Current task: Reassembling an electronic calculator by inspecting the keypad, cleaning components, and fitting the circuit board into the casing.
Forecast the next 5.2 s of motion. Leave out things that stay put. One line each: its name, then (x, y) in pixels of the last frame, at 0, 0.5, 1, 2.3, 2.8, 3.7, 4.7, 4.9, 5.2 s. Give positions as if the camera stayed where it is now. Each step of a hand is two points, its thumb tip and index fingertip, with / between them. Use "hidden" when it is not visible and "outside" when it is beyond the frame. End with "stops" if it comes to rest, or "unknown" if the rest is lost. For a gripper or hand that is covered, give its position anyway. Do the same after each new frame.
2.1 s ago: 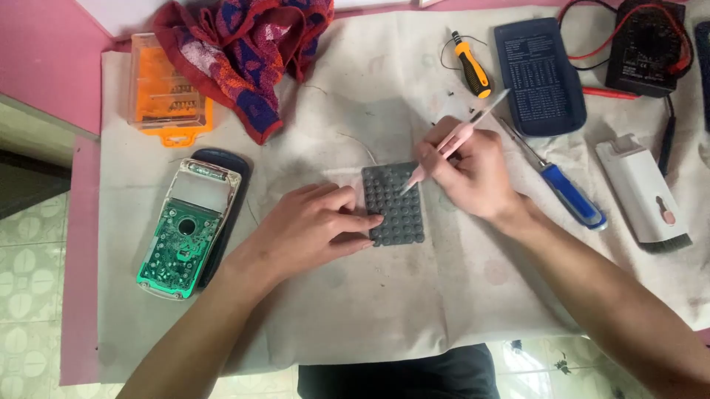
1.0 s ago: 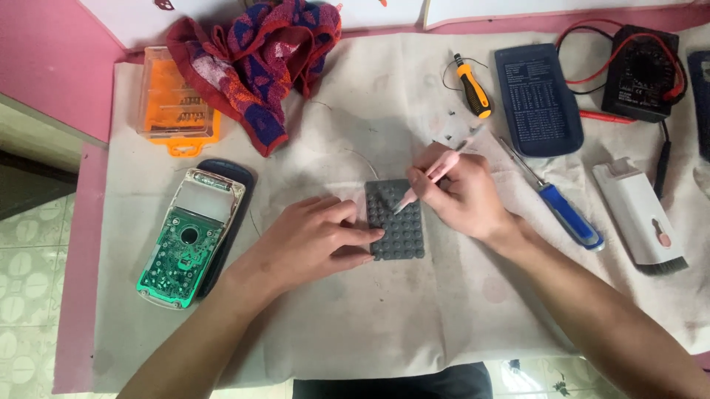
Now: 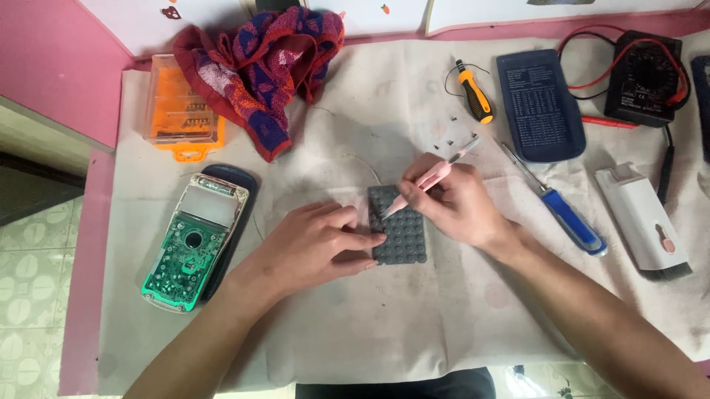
pink cleaning pen: (433, 176) (436, 174) (432, 178) (435, 171) (453, 161) (451, 167) stops
right hand: (395, 184)/(400, 186) (401, 176)/(405, 180) (397, 188)/(403, 188) (406, 180)/(408, 183) (417, 166)/(421, 167) (419, 171)/(422, 178) (422, 176)/(427, 179) (424, 174)/(428, 177) (419, 177)/(428, 186)

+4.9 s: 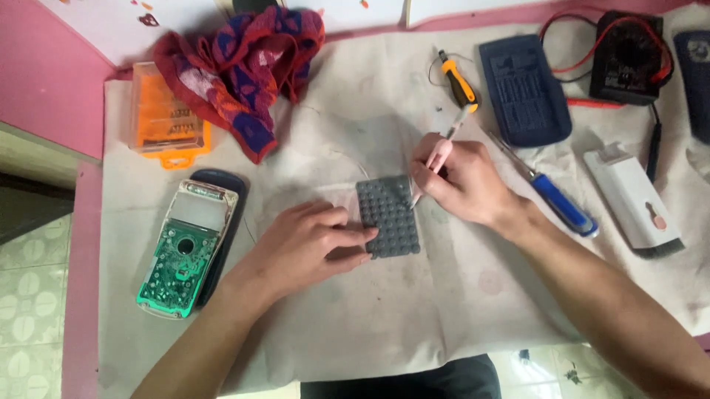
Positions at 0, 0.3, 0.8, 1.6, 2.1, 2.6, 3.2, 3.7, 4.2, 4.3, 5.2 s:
pink cleaning pen: (440, 154) (437, 157) (438, 160) (438, 159) (438, 158) (444, 154) (436, 166) (425, 170) stops
right hand: (412, 165)/(416, 168) (407, 169)/(416, 177) (410, 171)/(416, 175) (410, 169)/(416, 175) (407, 167)/(415, 178) (415, 162)/(419, 169) (408, 174)/(416, 179) (402, 182)/(414, 185) (397, 176)/(412, 183) (397, 176)/(406, 179) (397, 175)/(399, 178)

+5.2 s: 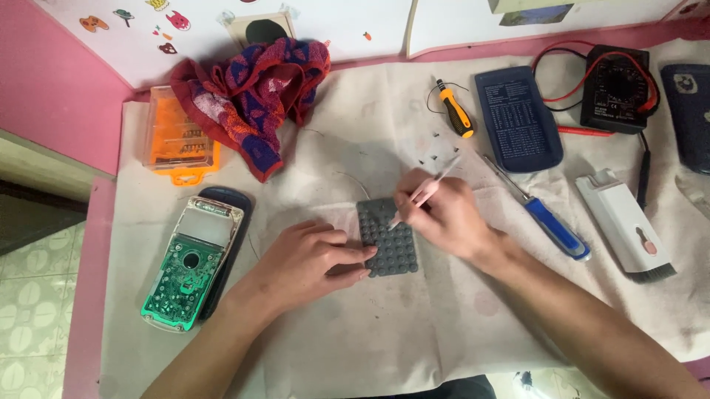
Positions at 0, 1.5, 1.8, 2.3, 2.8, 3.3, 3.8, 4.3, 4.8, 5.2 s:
pink cleaning pen: (424, 193) (411, 205) (410, 204) (408, 209) (411, 202) (406, 206) (419, 190) (414, 187) (425, 180) (420, 188)
right hand: (395, 197)/(398, 200) (377, 216)/(381, 213) (381, 216)/(388, 218) (375, 215)/(381, 216) (378, 213)/(384, 215) (374, 219)/(379, 216) (385, 203)/(394, 205) (391, 202)/(388, 200) (390, 188)/(396, 187) (396, 199)/(399, 202)

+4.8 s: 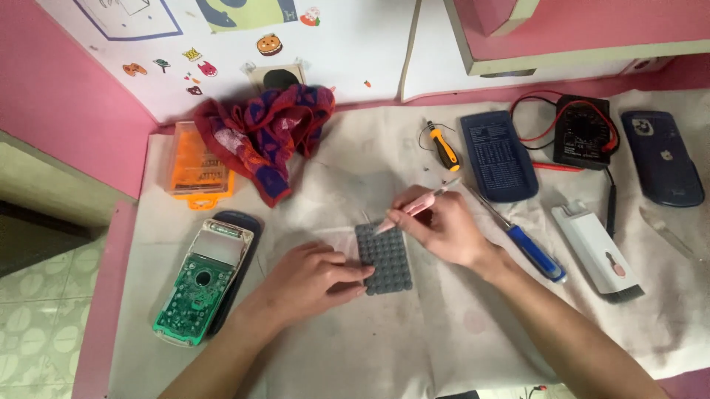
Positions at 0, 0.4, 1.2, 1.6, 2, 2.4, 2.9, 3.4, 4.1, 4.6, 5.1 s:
left hand: (363, 288)/(368, 275) (364, 287)/(367, 276) (364, 287)/(368, 275) (364, 286)/(366, 274) (367, 284)/(369, 273) (364, 281)/(360, 280) (366, 285)/(355, 284) stops
right hand: (387, 213)/(392, 212) (392, 223)/(395, 226) (394, 220)/(402, 225) (393, 225)/(398, 230) (390, 227)/(397, 233) (394, 228)/(405, 234) (395, 227)/(407, 234) (396, 232)/(405, 238) (392, 232)/(406, 239) (397, 222)/(406, 230) (394, 225)/(404, 233)

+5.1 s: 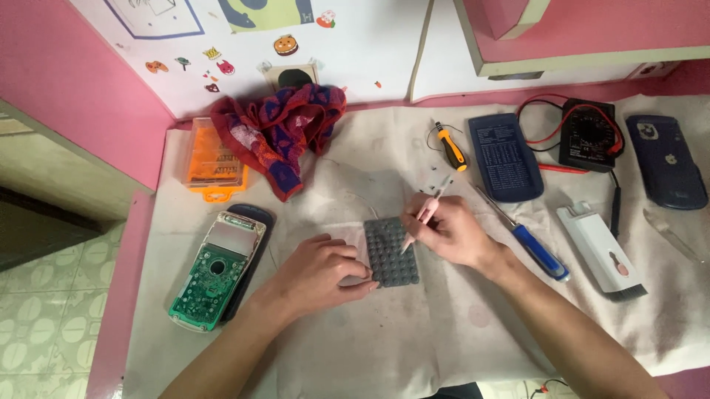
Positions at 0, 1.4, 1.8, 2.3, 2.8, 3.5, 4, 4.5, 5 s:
pink cleaning pen: (427, 211) (416, 222) (424, 216) (416, 224) (416, 224) (401, 232) (407, 229) (402, 237) (402, 239)
left hand: (372, 278)/(362, 280) (370, 279)/(360, 281) (371, 279)/(361, 281) (369, 280)/(360, 281) (368, 281)/(360, 283) (370, 281)/(362, 282) (374, 282)/(357, 287) (372, 288)/(353, 293) (374, 288)/(361, 291)
right hand: (401, 220)/(412, 228) (393, 231)/(398, 234) (395, 225)/(400, 226) (386, 230)/(390, 233) (383, 233)/(388, 235) (373, 246)/(383, 243) (379, 242)/(386, 239) (377, 250)/(387, 249) (378, 252)/(386, 252)

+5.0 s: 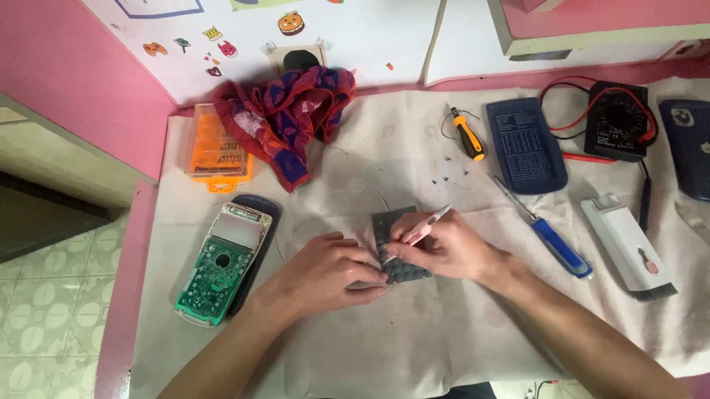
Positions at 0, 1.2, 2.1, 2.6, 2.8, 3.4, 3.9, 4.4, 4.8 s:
pink cleaning pen: (417, 233) (434, 219) (456, 182) (426, 225) (428, 223) (432, 224) (441, 217) (437, 222) (438, 224)
left hand: (386, 283)/(372, 286) (386, 286)/(378, 286) (392, 284)/(383, 282) (386, 266)/(374, 278) (385, 265)/(371, 280) (385, 270)/(374, 279) (384, 282)/(381, 277) (383, 277)/(376, 280) (386, 276)/(381, 279)
right hand: (390, 246)/(399, 246) (404, 233)/(412, 238) (420, 187)/(425, 194) (398, 231)/(403, 233) (397, 230)/(401, 233) (399, 229)/(402, 230) (412, 222)/(413, 240) (409, 229)/(415, 233) (405, 231)/(410, 233)

